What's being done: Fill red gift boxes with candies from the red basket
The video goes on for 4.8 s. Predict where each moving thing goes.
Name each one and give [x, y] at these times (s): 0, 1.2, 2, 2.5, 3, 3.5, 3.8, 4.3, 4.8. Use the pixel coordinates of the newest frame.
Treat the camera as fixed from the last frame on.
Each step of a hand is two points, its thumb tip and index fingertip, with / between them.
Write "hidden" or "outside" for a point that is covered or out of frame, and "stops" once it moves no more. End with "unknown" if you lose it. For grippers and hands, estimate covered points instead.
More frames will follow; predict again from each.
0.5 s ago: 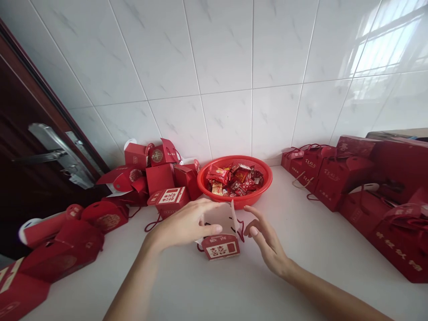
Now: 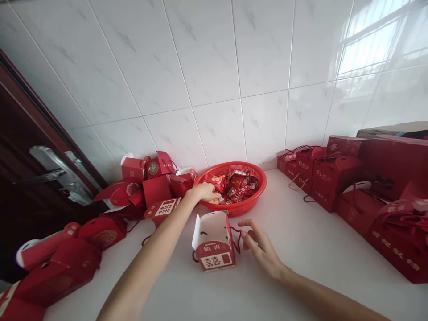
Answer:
long gold wrapped candy: hidden [234, 187] [245, 195] stops
left hand: [219, 197]/[215, 198] [219, 198]/[219, 193] [210, 182]/[218, 178] [210, 183]/[216, 179] [217, 185]/[221, 183] [212, 185]/[218, 183] [217, 189]/[217, 191] [220, 198]/[219, 198] [221, 205]/[223, 199]
right hand: [241, 230]/[238, 229] [247, 233]/[241, 228] [247, 236]/[240, 232] [248, 237]/[240, 234] [250, 228]/[243, 227] [229, 184]/[227, 183] [227, 187]/[227, 186] [232, 165]/[234, 168] [234, 160]/[237, 163]

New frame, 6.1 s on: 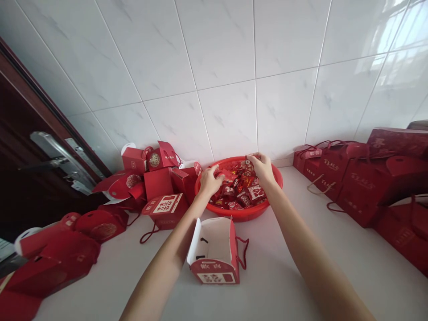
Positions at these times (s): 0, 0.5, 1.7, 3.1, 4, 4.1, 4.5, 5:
left hand: [222, 175]/[221, 166] [241, 209]/[249, 195] [240, 211]/[250, 198] [242, 200]/[244, 197] [231, 172]/[233, 175] [229, 169]/[232, 172] [226, 163]/[228, 163] [227, 165]/[228, 165]

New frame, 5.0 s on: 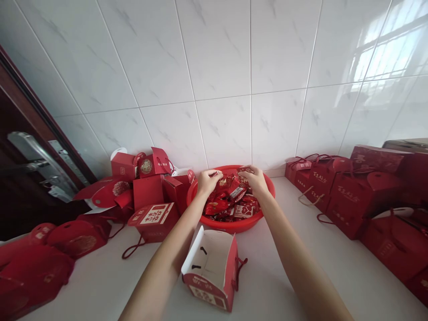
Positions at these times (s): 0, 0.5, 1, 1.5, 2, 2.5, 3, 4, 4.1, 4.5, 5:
red and white wrapped candy: hidden hidden hidden hidden hidden hidden [232, 179] [231, 173] [238, 174] [240, 172] [240, 171]
left hand: [222, 175]/[223, 175] [227, 173]/[225, 173] [227, 168]/[227, 174] [230, 173]/[227, 179] [221, 174]/[222, 174] [240, 205]/[235, 202] [230, 182]/[233, 183] [225, 173]/[229, 162] [227, 173]/[227, 159] [239, 214]/[240, 209] [245, 218]/[244, 217]
right hand: [239, 173]/[241, 170] [231, 179]/[235, 180] [233, 174]/[237, 176] [238, 169]/[241, 171] [243, 166]/[246, 168] [248, 168]/[249, 168] [248, 168]/[250, 168] [244, 170]/[246, 169] [244, 170]/[247, 168] [250, 167]/[252, 166] [250, 167]/[251, 166]

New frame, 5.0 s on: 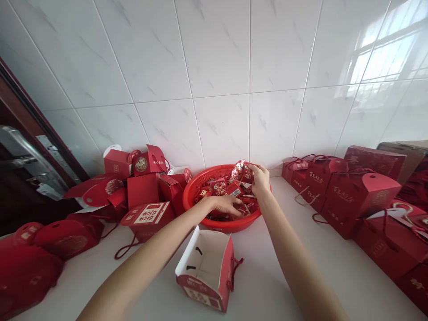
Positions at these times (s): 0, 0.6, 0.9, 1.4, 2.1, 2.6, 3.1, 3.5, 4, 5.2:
red gift box with cord handles: [207, 272] [207, 272] [207, 272] [207, 272] [207, 272] [207, 272] [207, 272] [210, 274] [224, 269] [229, 272]
bunch of red wrapped candies: [243, 174] [245, 171] [252, 162] [251, 160] [251, 161] [250, 163] [226, 190] [205, 226] [221, 232] [222, 280]
red and white wrapped candy: [237, 170] [239, 167] [246, 158] [245, 157] [245, 158] [241, 161] [215, 196] [201, 236] hidden hidden
small red wrapped candy: hidden hidden hidden hidden hidden [223, 204] [204, 240] hidden hidden hidden
long gold wrapped candy: hidden [241, 205] [223, 186] [227, 188] hidden hidden hidden hidden hidden hidden
left hand: [241, 218]/[240, 216] [239, 205]/[237, 206] [220, 186]/[220, 184] [226, 217]/[234, 222] [231, 208]/[234, 211] [226, 198]/[226, 199] [212, 244]/[211, 227] [200, 259]/[202, 260] [199, 270]/[213, 233] [203, 270]/[219, 228]
right hand: [247, 166]/[248, 165] [250, 162]/[252, 162] [257, 154]/[260, 153] [257, 152]/[259, 152] [259, 151]/[260, 152] [252, 151]/[253, 151] [222, 175]/[227, 175] [207, 205]/[208, 203] [207, 223]/[206, 224] [224, 231]/[218, 242]

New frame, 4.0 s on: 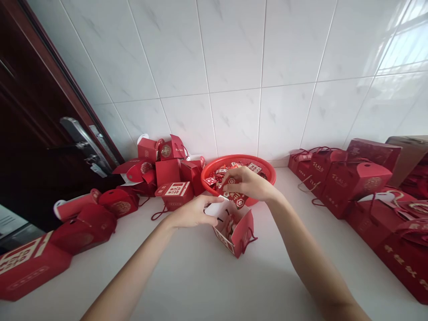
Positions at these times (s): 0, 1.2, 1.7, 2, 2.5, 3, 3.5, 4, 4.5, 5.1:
red gift box with cord handles: [234, 228] [238, 230] [237, 233] [239, 234] [243, 235] [242, 240] [235, 235] [235, 236] [240, 227] [273, 230]
bunch of red wrapped candies: [234, 198] [234, 229] [234, 229] hidden hidden hidden hidden hidden hidden hidden
left hand: [217, 223]/[226, 203] [220, 223]/[230, 200] [222, 227]/[228, 200] [230, 227]/[232, 200] [240, 233]/[242, 222] [240, 223]/[237, 211] [231, 220]/[225, 213] [226, 218]/[221, 212] [221, 199]/[230, 185] [270, 228]/[266, 197]
right hand: [224, 190]/[223, 191] [236, 197]/[232, 203] [248, 225]/[237, 208] [242, 220]/[239, 203] [252, 214]/[246, 210] [246, 227]/[240, 223] [249, 215]/[249, 225] [265, 204]/[270, 214] [253, 200]/[257, 203] [276, 192]/[278, 200]

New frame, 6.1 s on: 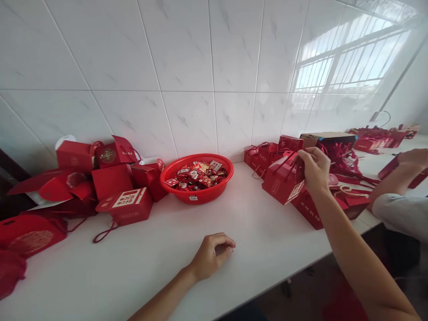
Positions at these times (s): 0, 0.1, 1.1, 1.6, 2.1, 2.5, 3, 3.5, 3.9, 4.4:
red gift box with cord handles: [284, 180] [277, 184] hidden [240, 161] stops
red gift box with cord handles: [129, 206] [129, 206] [129, 206] [129, 206] [129, 208] [132, 207] [190, 231] [186, 236] [184, 238] [201, 224]
right hand: [297, 151]/[300, 155] [284, 154]/[287, 158] unknown

